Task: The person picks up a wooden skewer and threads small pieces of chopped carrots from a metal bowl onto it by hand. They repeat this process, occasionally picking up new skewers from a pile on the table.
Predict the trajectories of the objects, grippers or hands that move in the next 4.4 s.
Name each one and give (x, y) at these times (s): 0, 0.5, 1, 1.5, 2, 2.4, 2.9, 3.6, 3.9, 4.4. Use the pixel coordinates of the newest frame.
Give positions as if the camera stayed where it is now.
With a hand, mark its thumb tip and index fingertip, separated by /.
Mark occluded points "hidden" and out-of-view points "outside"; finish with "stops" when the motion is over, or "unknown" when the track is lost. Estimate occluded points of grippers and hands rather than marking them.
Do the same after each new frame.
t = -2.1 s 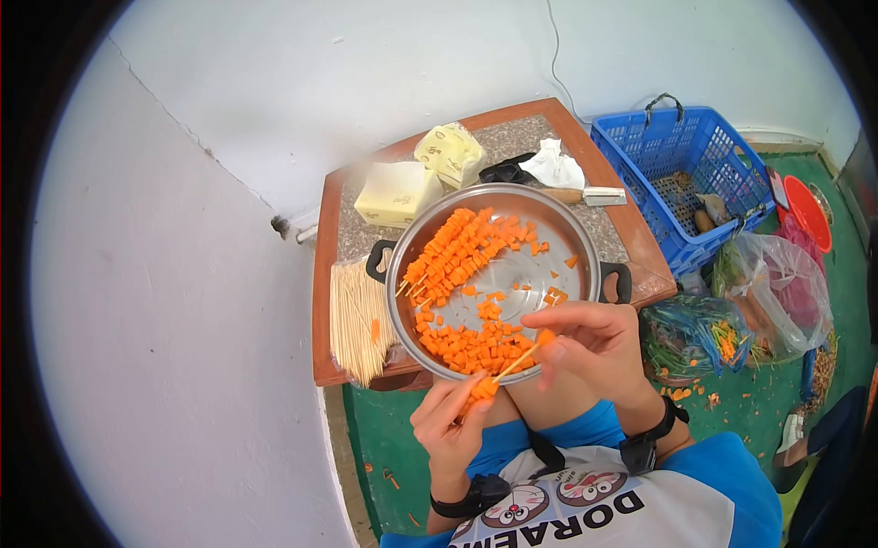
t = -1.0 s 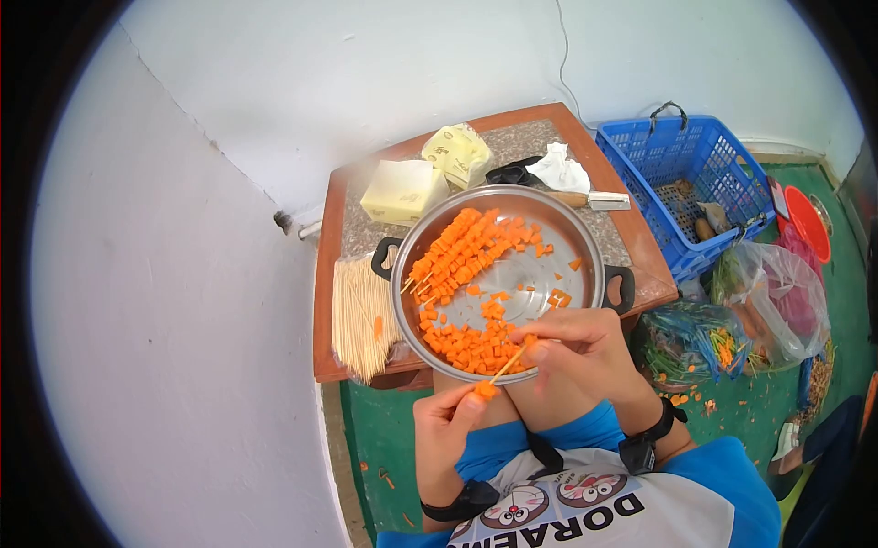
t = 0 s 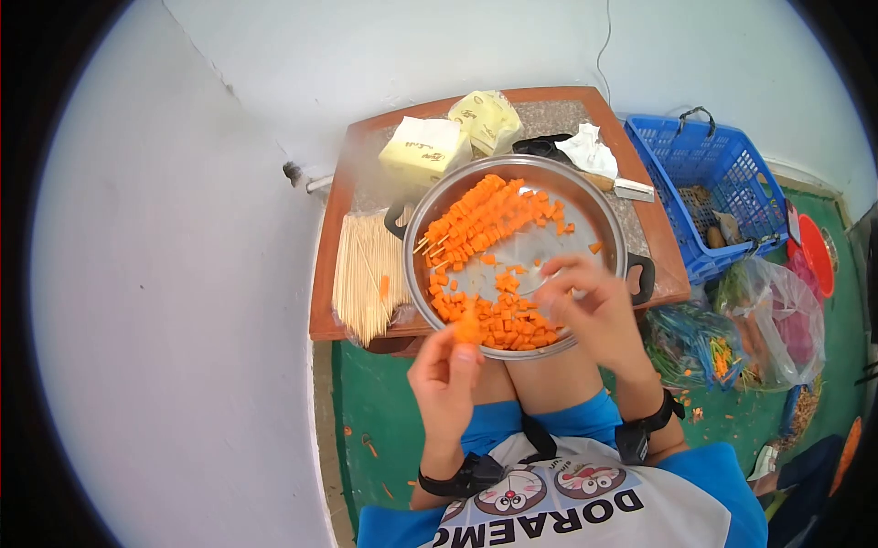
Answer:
wooden skewer with carrot cubes: (468, 330) (439, 330) (446, 331) (496, 341) (506, 346) (509, 347) (517, 362) (519, 375) (519, 374) (507, 374)
orange carrot cube: (469, 319) (439, 323) (446, 324) (498, 338) (506, 343) (509, 346) (519, 358) (520, 373) (524, 370) (511, 371)
orange carrot cube: hidden hidden hidden (547, 274) (560, 284) (560, 288) (563, 308) (570, 327) (581, 332) (572, 343)
left hand: (467, 345)/(467, 326) (433, 341)/(440, 321) (445, 341)/(449, 326) (492, 351)/(492, 333) (502, 354)/(499, 342) (505, 355)/(501, 343) (511, 363)/(530, 361) (510, 376)/(533, 380) (519, 378)/(527, 363) (512, 375)/(501, 352)
right hand: (538, 308)/(532, 294) (538, 315)/(539, 309) (548, 308)/(549, 301) (561, 270)/(542, 266) (579, 279)/(547, 275) (576, 289)/(554, 280) (567, 322)/(558, 291) (575, 342)/(561, 315) (579, 346)/(565, 317) (567, 357)/(561, 333)

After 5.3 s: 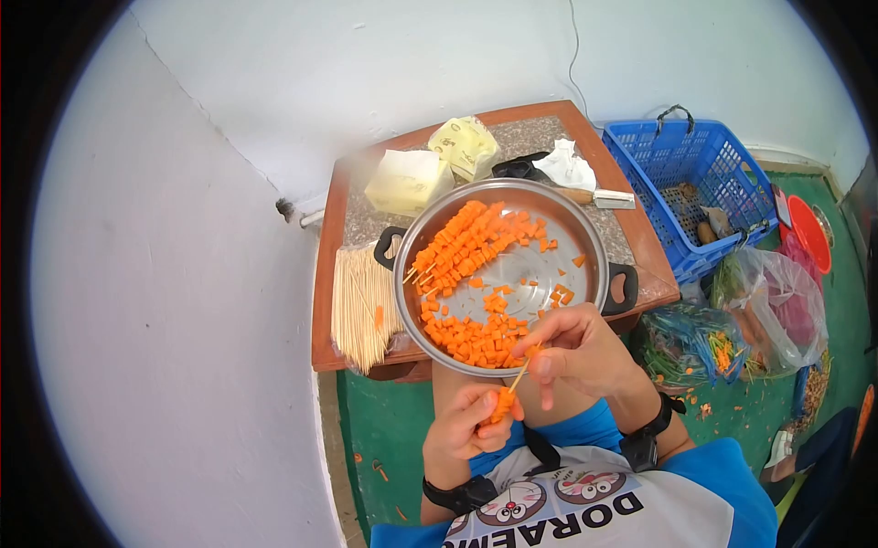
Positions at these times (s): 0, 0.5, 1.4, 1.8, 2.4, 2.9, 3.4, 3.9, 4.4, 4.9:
wooden skewer with carrot cubes: (503, 401) (488, 379) (440, 366) (445, 365) (492, 367) (493, 365) (493, 366) (494, 369) stops
orange carrot cube: (532, 351) (493, 368) (439, 349) (445, 351) (494, 359) (496, 358) (496, 361) (497, 363) stops
orange carrot cube: hidden hidden hidden hidden (521, 299) (523, 303) (529, 306) (526, 312) (529, 317) (534, 316)
left hand: (483, 390)/(517, 416) (479, 374)/(498, 375) (439, 367)/(454, 357) (444, 367)/(460, 356) (490, 367)/(503, 364) (494, 370)/(498, 363) (496, 373)/(498, 364) (498, 375)/(497, 366) stops
right hand: (535, 359)/(519, 347) (494, 374)/(486, 360) (541, 298)/(545, 292) (536, 318)/(540, 311) (534, 293)/(512, 291) (541, 297)/(514, 299) (539, 311)/(519, 299) (537, 317)/(518, 299) (544, 317)/(522, 304) (549, 310)/(524, 306)

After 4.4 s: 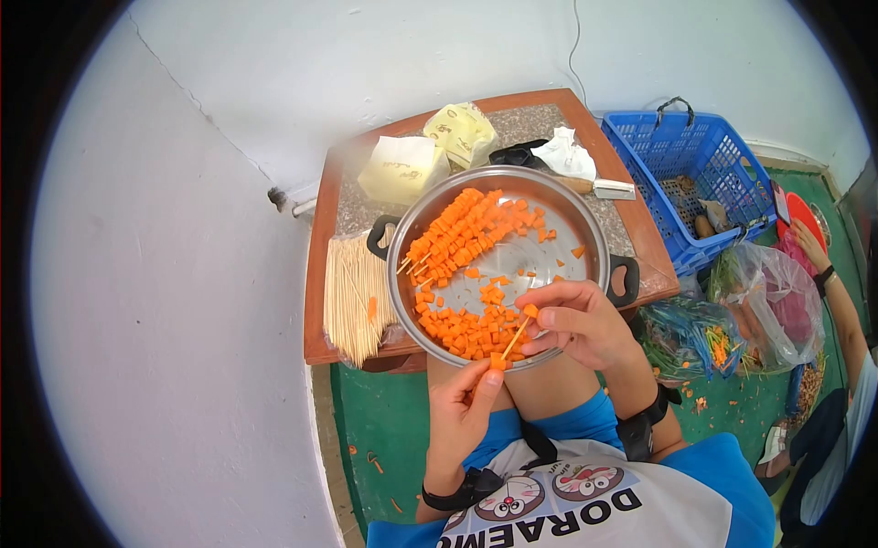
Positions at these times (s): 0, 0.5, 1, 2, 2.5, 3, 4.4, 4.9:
wooden skewer with carrot cubes: (494, 366) (498, 366) (498, 367) (489, 373) (505, 385) (509, 392) (444, 359) (441, 357)
orange carrot cube: (498, 360) (502, 361) (502, 362) (494, 369) (510, 378) (517, 379) hidden hidden
orange carrot cube: (530, 311) (535, 310) (526, 323) (537, 339) (541, 348) (538, 336) (444, 338) (443, 339)
left hand: (497, 373)/(499, 363) (500, 374)/(500, 363) (498, 372)/(506, 362) (497, 372)/(490, 359) (501, 389)/(532, 395) (504, 388)/(527, 405) (449, 355)/(455, 343) (437, 359)/(444, 331)
right hand: (545, 312)/(522, 298) (551, 305)/(525, 299) (538, 326)/(524, 305) (538, 350)/(524, 330) (545, 367)/(524, 358) (540, 354)/(521, 340) (538, 273)/(535, 261) (541, 317)/(543, 311)

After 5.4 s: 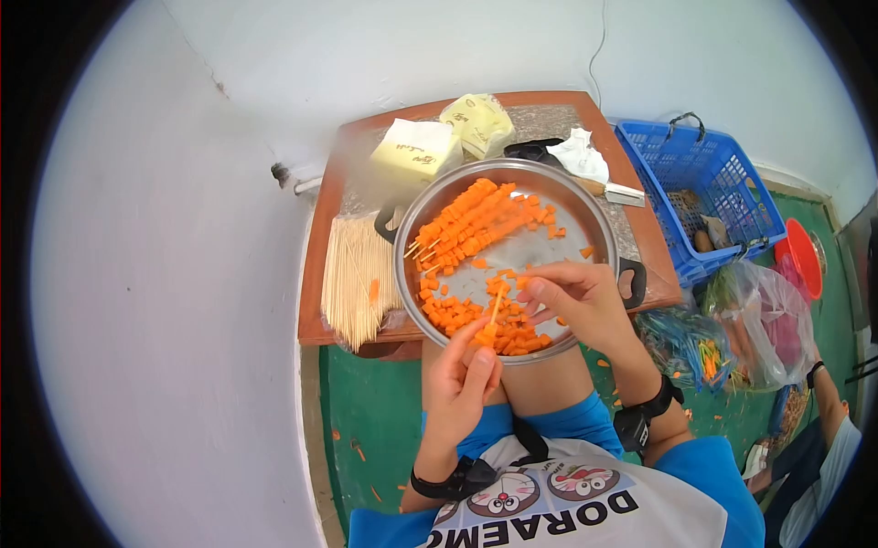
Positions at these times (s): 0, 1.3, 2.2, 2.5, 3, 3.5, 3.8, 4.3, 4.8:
wooden skewer with carrot cubes: (481, 348) (510, 348) (512, 358) (511, 358) (514, 375) (522, 380) (514, 363) (469, 353) (456, 346)
orange carrot cube: (488, 330) (519, 336) (524, 347) (521, 347) (529, 364) hidden hidden hidden hidden
orange carrot cube: (523, 282) (554, 289) (556, 300) (554, 301) (565, 329) (534, 365) (529, 345) (476, 337) (458, 327)
left hand: (488, 348)/(487, 319) (516, 352)/(521, 351) (523, 362)/(531, 353) (518, 362)/(527, 354) (524, 375)/(535, 369) (520, 376)/(543, 391) (514, 362)/(533, 372) (481, 361)/(486, 343) (445, 343)/(472, 337)
right hand: (537, 287)/(523, 280) (571, 293)/(544, 279) (573, 301)/(544, 292) (571, 302)/(541, 293) (577, 337)/(558, 316) (550, 372)/(529, 358) (545, 354)/(525, 340) (574, 272)/(574, 266) (561, 314)/(565, 311)

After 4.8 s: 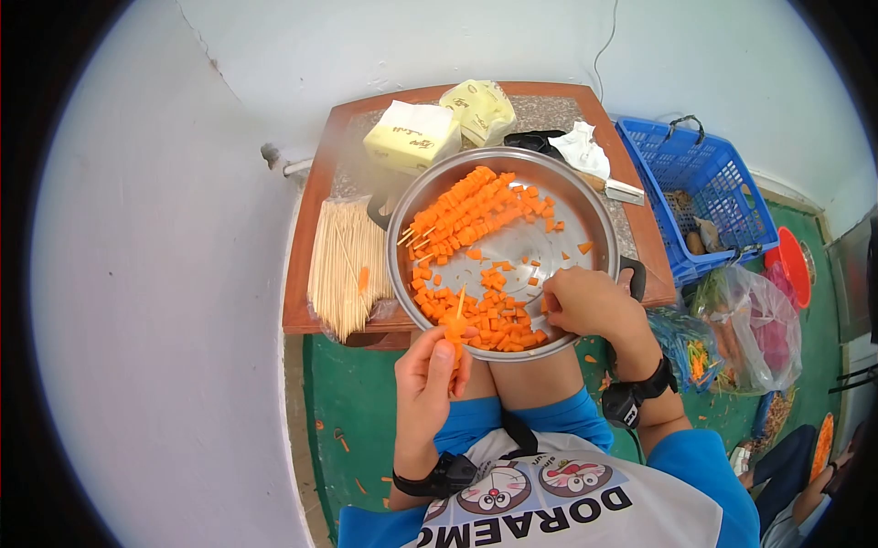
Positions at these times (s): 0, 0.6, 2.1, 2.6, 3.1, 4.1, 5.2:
wooden skewer with carrot cubes: (454, 342) (455, 345) (504, 361) (509, 369) (514, 389) (517, 375) (517, 360)
orange carrot cube: (457, 322) (460, 324) (518, 344) (523, 352) (529, 369) (531, 359) (528, 343)
orange carrot cube: hidden hidden (558, 311) (563, 326) (562, 342) (562, 341) (551, 318)
left hand: (443, 339)/(470, 332) (453, 344)/(468, 339) (515, 368)/(502, 342) (520, 375)/(515, 349) (504, 373)/(540, 385) (521, 378)/(536, 361) (522, 352)/(536, 358)
right hand: (559, 310)/(563, 308) (534, 307)/(531, 295) (571, 314)/(549, 297) (574, 335)/(560, 312) (574, 342)/(552, 325) (572, 345)/(554, 328) (564, 314)/(544, 305)

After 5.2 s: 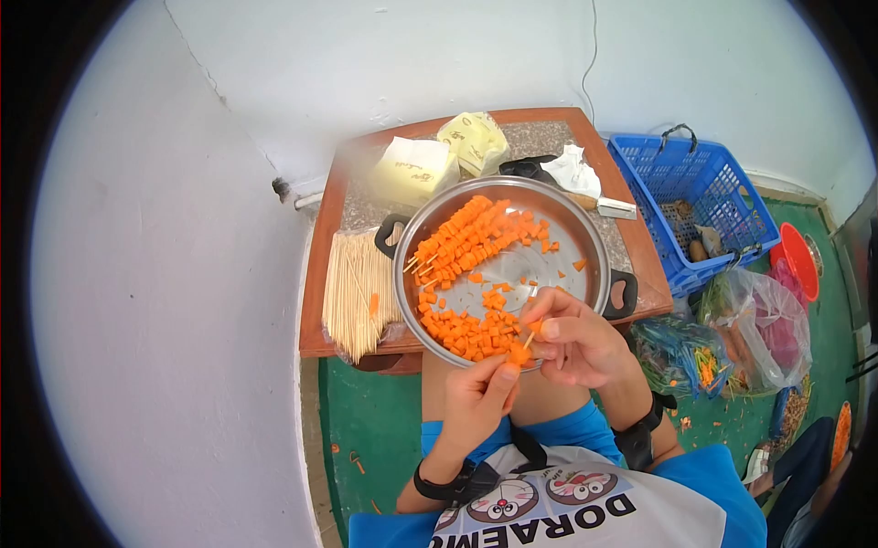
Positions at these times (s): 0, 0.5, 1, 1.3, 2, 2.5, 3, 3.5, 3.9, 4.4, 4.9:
wooden skewer with carrot cubes: (510, 369) (509, 372) (478, 362) (427, 366) (443, 363) (493, 365) (496, 364) (497, 366) (498, 369) (507, 386) (509, 393)
orange carrot cube: (536, 327) (529, 328) (481, 339) (419, 336) (442, 338) (505, 345) (509, 346) (512, 349) (512, 352) (517, 369) (519, 378)
orange carrot cube: hidden hidden hidden hidden hidden (522, 294) (528, 314) (529, 321) (530, 322) (531, 350) (534, 361)
left hand: (514, 360)/(530, 367) (503, 361)/(533, 377) (481, 360)/(487, 351) (413, 357)/(437, 344) (434, 358)/(454, 350) (487, 359)/(500, 356) (493, 357)/(497, 385) (494, 356)/(497, 386) (494, 363)/(504, 378) (496, 372)/(520, 392) (502, 383)/(523, 398)
right hand: (548, 323)/(530, 316) (540, 327)/(527, 322) (529, 324)/(517, 303) (547, 293)/(545, 287) (525, 318)/(532, 310) (535, 294)/(516, 281) (545, 318)/(522, 307) (546, 311)/(516, 312) (545, 318)/(521, 313) (546, 356)/(528, 337) (545, 367)/(529, 348)

